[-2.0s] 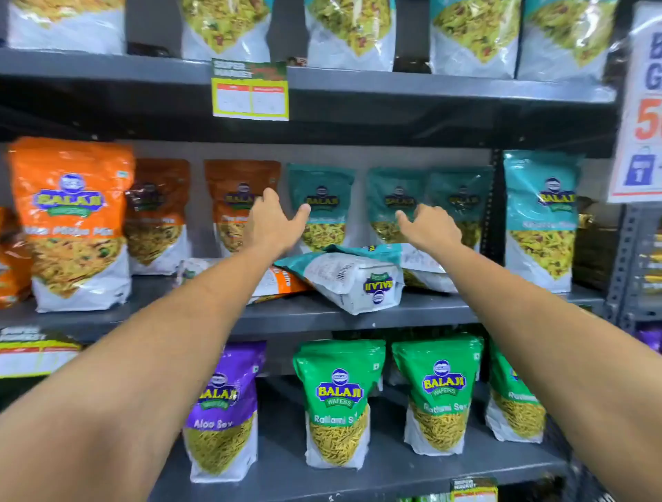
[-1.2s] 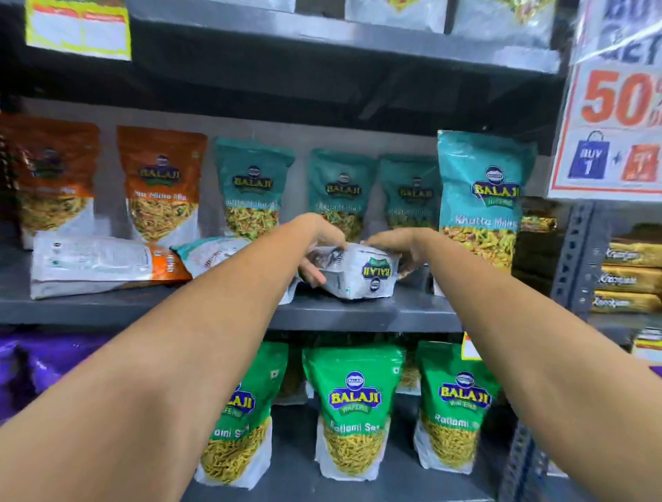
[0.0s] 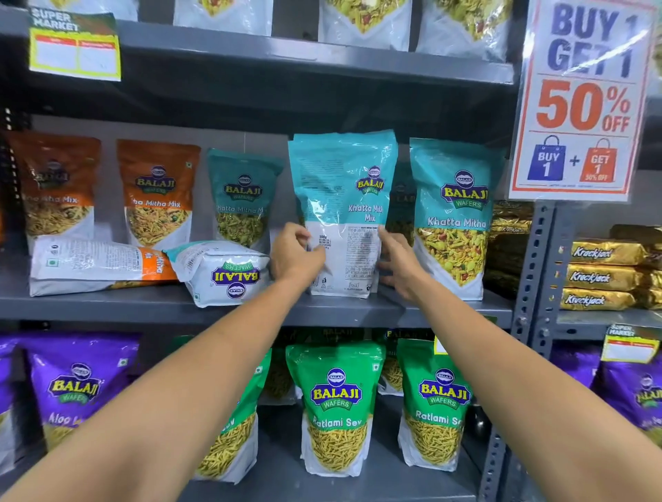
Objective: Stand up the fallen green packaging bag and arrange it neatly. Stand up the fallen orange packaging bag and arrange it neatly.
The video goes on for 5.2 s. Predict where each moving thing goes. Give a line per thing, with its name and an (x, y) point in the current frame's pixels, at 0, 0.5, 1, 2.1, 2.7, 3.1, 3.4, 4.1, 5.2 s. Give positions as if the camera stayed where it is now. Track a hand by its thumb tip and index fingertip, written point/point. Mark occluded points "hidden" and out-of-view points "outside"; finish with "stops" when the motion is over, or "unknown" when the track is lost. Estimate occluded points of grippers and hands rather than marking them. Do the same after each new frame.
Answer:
teal Khatta Mitha Mix bag: (343, 214) (349, 214) (352, 211) stops
teal Khatta Mitha Mix bag: (220, 272) (220, 272) (220, 272) (220, 270) (218, 201) (223, 208) (216, 205) (228, 204) (192, 198)
left hand: (323, 247)/(313, 236) (354, 275)/(328, 247) (342, 246)/(316, 234) (206, 254)/(194, 259) (209, 230)/(188, 192) (197, 235)/(177, 226) (209, 240)/(212, 239) (207, 254)/(209, 236) (85, 255)/(90, 269)
right hand: (375, 229)/(373, 239) (370, 238)/(378, 245) (369, 242)/(378, 239) (239, 250)/(254, 266) (247, 230)/(255, 218) (269, 217)/(258, 231) (246, 229)/(270, 229) (237, 232)/(266, 230) (116, 253)/(118, 262)

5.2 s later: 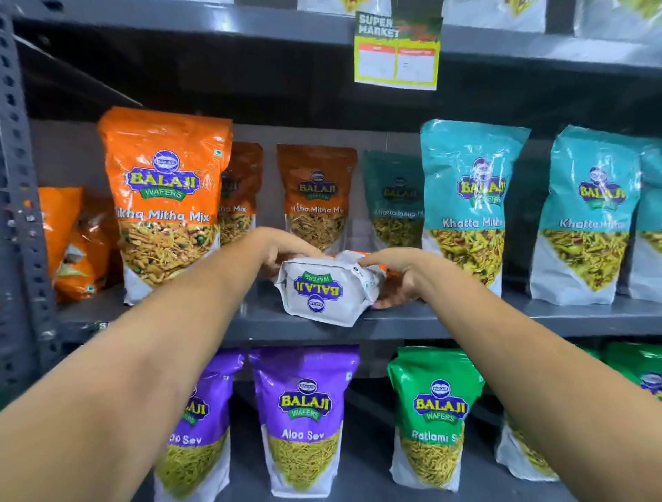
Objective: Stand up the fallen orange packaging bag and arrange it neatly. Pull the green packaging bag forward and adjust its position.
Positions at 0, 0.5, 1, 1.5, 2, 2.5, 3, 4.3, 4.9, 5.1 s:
orange Tikha Mitha Mix bag: (331, 285) (320, 212) (316, 218) (305, 213) (306, 214) (309, 211) (306, 211) (305, 212) (297, 210) (297, 210)
left hand: (335, 271)/(323, 285) (305, 247)/(272, 200) (294, 211)/(286, 242) (282, 249)/(266, 231) (261, 239)/(258, 233) (251, 202)/(252, 199) (296, 224)/(269, 208) (278, 241)/(252, 221) (430, 234)/(425, 230) (427, 235)/(427, 234)
right hand: (354, 268)/(357, 277) (336, 246)/(347, 202) (352, 223)/(351, 239) (359, 222)/(360, 239) (350, 234)/(347, 239) (357, 195)/(353, 198) (328, 237)/(335, 220) (333, 257)/(352, 231) (511, 224)/(503, 225) (507, 225)/(498, 224)

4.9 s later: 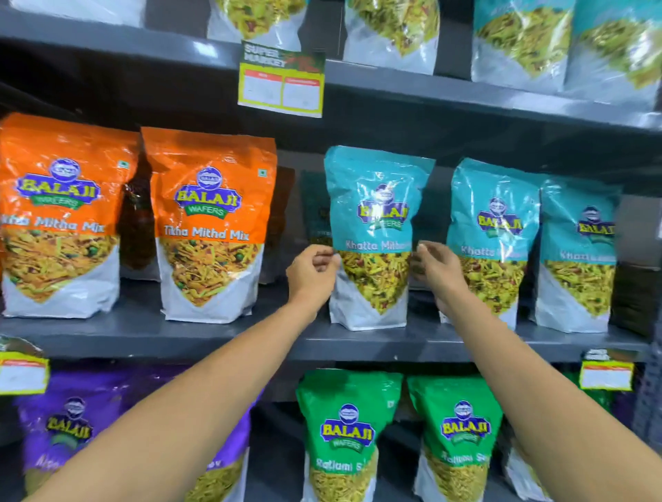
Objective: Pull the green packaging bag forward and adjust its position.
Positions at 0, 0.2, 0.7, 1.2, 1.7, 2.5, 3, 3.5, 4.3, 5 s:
teal Khatta Mitha Mix bag: (491, 244) (491, 244) (491, 244) (491, 244) (491, 244) (491, 244) (491, 244) (480, 243) stops
teal Khatta Mitha Mix bag: (373, 238) (373, 237) (371, 238) (369, 238) (370, 238) (361, 239) stops
left hand: (336, 254)/(334, 251) (336, 256)/(335, 254) (325, 243)/(324, 245) (322, 262)/(324, 259) (359, 271)/(328, 234) (351, 270)/(322, 240) (367, 270)/(351, 286) (446, 266)/(441, 265) (436, 270)/(436, 268) (439, 265)/(443, 267)
right hand: (418, 248)/(414, 249) (416, 249)/(410, 248) (415, 246)/(415, 250) (413, 229)/(416, 229) (386, 275)/(391, 243) (371, 275)/(380, 249) (438, 288)/(446, 300) (522, 262)/(517, 264) (518, 275)/(513, 275) (522, 274)/(517, 279)

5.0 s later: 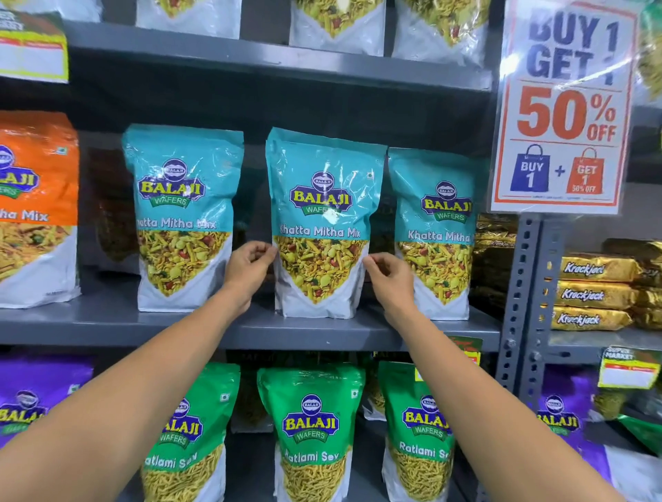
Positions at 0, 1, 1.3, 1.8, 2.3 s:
left hand: (275, 246)/(278, 248) (317, 252)/(294, 217) (318, 251)/(292, 222) (310, 226)/(299, 236) (308, 229)/(289, 243)
right hand: (365, 255)/(362, 261) (333, 256)/(345, 231) (332, 256)/(348, 237) (350, 234)/(357, 244) (354, 232)/(369, 245)

